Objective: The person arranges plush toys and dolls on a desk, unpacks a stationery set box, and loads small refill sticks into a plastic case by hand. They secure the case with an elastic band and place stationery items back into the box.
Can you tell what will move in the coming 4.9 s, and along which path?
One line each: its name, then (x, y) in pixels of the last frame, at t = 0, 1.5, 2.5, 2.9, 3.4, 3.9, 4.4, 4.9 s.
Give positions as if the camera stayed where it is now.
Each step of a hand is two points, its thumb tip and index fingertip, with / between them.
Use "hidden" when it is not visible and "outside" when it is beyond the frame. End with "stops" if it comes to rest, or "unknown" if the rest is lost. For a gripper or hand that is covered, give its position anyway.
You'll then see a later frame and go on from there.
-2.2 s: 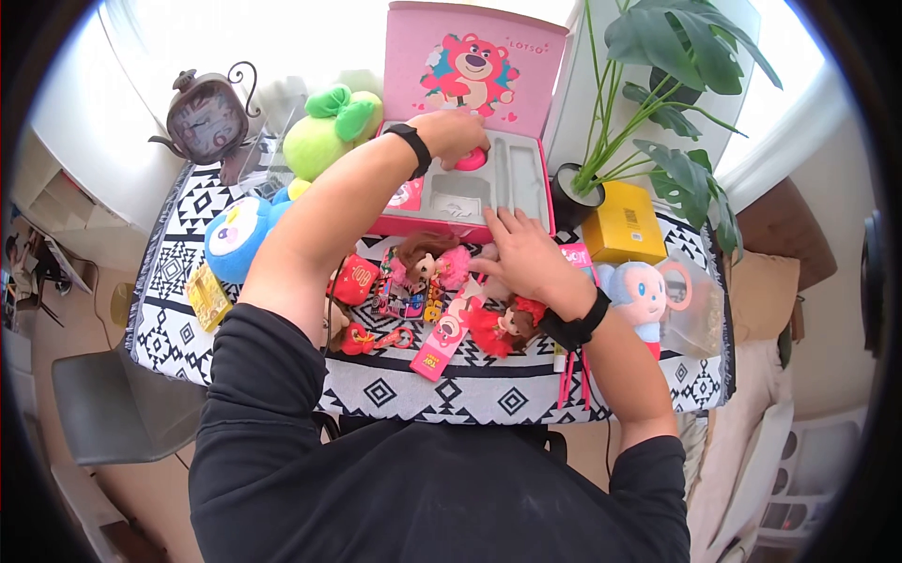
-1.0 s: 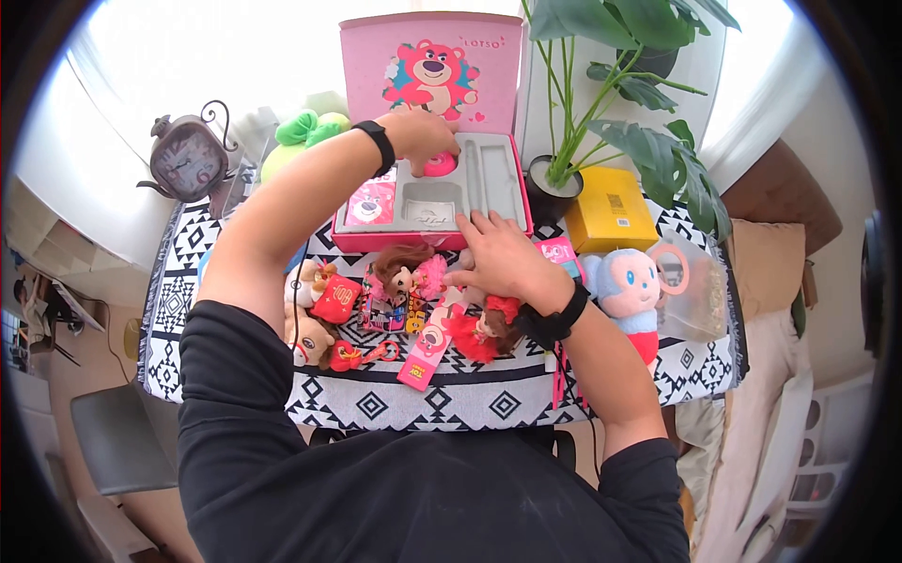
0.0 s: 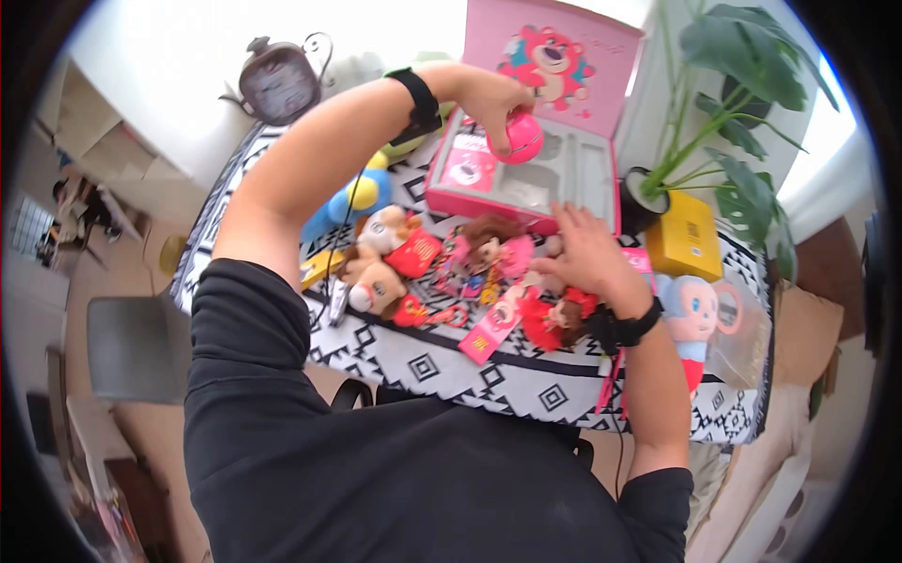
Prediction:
round pink container: (520, 138) (407, 175) stops
small clear plastic case with pink label: hidden (479, 120) (483, 121) (484, 116) (493, 200) (455, 368) (449, 367) (447, 368)
small strawberry eraser: hidden (505, 126) (505, 126) (505, 126) (505, 126) (505, 126) (483, 150) (457, 179)
black elastic band: hidden (478, 120) hidden hidden hidden hidden (418, 367) (418, 369)
left hand: (495, 154)/(513, 119) (423, 161)/(418, 142) (471, 134)/(481, 115) (473, 122)/(479, 118) (454, 199)/(472, 188) (445, 379)/(457, 356) stops
right hand: (534, 265)/(557, 203) (531, 269)/(559, 201) (530, 270)/(559, 202) (531, 270)/(560, 201) (553, 219)/(563, 186) (511, 128)/(518, 125) (511, 127)/(510, 112) (506, 113)/(508, 113)

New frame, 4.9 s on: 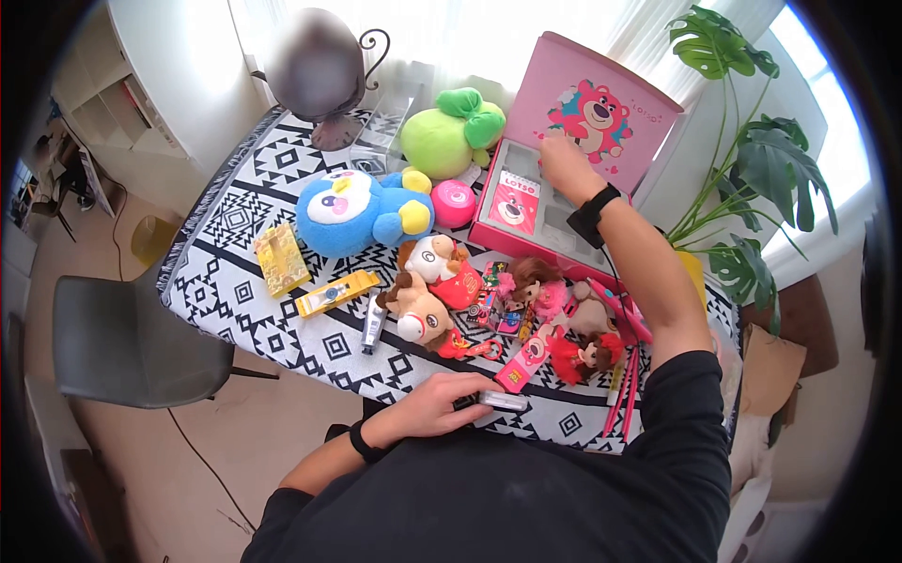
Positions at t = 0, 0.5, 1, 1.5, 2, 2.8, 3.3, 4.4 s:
small clear plastic case with pink label: (502, 401) (505, 403) (533, 433) (561, 414) (557, 411) (553, 413) (563, 394) (560, 386)
small strawberry eraser: (502, 216) (474, 248) hidden hidden hidden hidden hidden hidden
black elastic band: (467, 401) (470, 401) (508, 419) (525, 414) (540, 409) hidden hidden hidden
left hand: (488, 409)/(503, 388) (488, 410)/(505, 390) (505, 433)/(534, 427) (536, 424)/(553, 403) (523, 411)/(552, 389) (525, 407)/(545, 404) (516, 390)/(529, 352) (519, 393)/(529, 355)
right hand: (546, 156)/(546, 156) (484, 246)/(482, 241) (536, 414)/(540, 381) (538, 431)/(550, 395) (535, 417)/(555, 395) (531, 439)/(538, 391) (538, 413)/(562, 379) (533, 406)/(562, 370)

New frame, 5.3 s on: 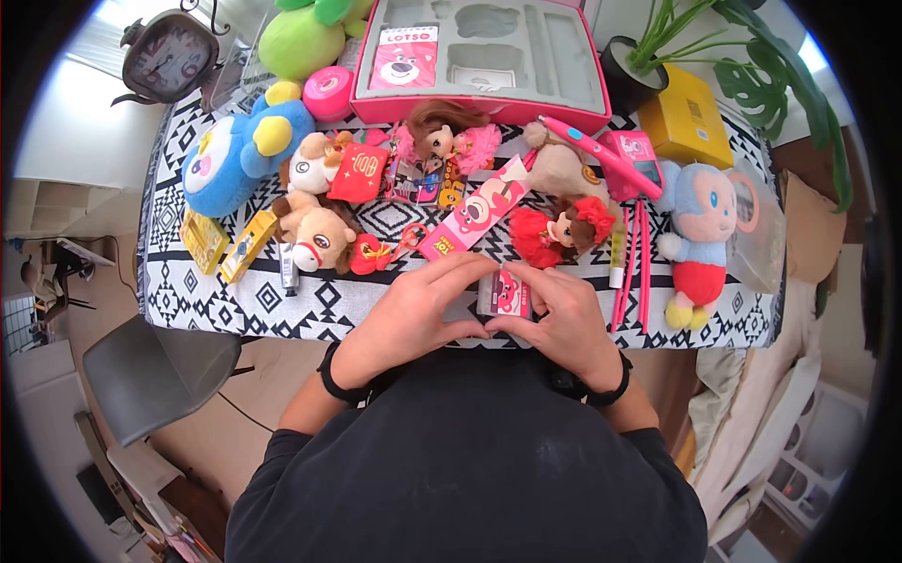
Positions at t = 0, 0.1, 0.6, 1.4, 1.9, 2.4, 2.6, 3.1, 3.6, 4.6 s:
small clear plastic case with pink label: (505, 296) (503, 296) (500, 301) (488, 284) (489, 272) (486, 255) (485, 256) (484, 256) (486, 251) (465, 272)
bunch of white refill sticks: hidden hidden hidden (494, 289) (499, 278) (501, 250) stops
left hand: (482, 331)/(496, 265) (476, 326)/(489, 266) (482, 324)/(499, 268) (491, 308)/(465, 236) (490, 277)/(449, 216) (475, 267)/(444, 220) (469, 273)/(442, 219) (465, 280)/(440, 213) (469, 279)/(441, 209) (460, 309)/(458, 235)
right hand: (490, 329)/(513, 265) (488, 332)/(509, 268) (499, 330)/(507, 269) (502, 321)/(509, 275) (504, 305)/(512, 271) (512, 286)/(528, 255) (511, 288)/(530, 258) (512, 289)/(535, 264) (521, 269)/(535, 250) (498, 318)/(507, 282)

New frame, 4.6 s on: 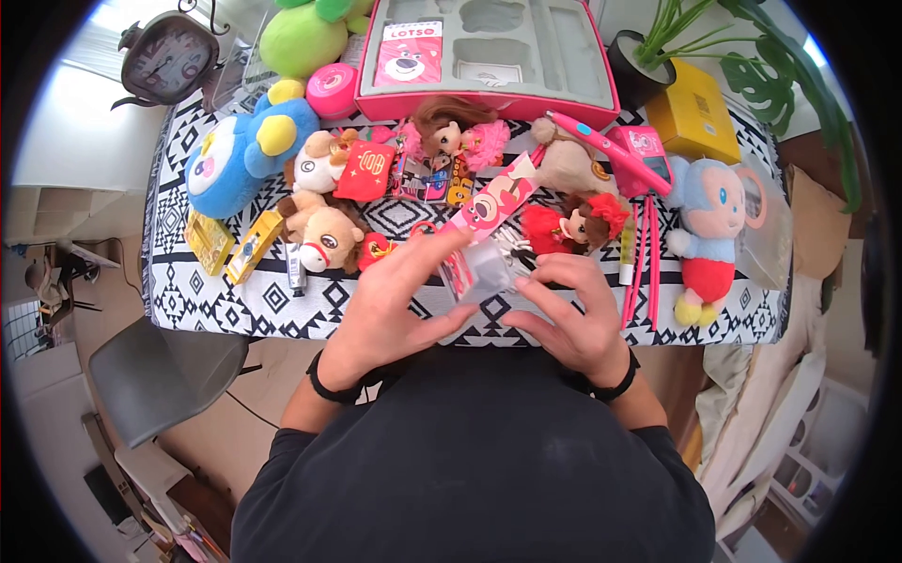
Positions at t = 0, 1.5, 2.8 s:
small clear plastic case with pink label: (476, 272) (410, 228) (410, 228)
left hand: (470, 309)/(469, 234) (400, 79)/(416, 14) (411, 40)/(404, 6)
right hand: (509, 318)/(518, 282) (537, 326)/(558, 305) (530, 324)/(546, 306)

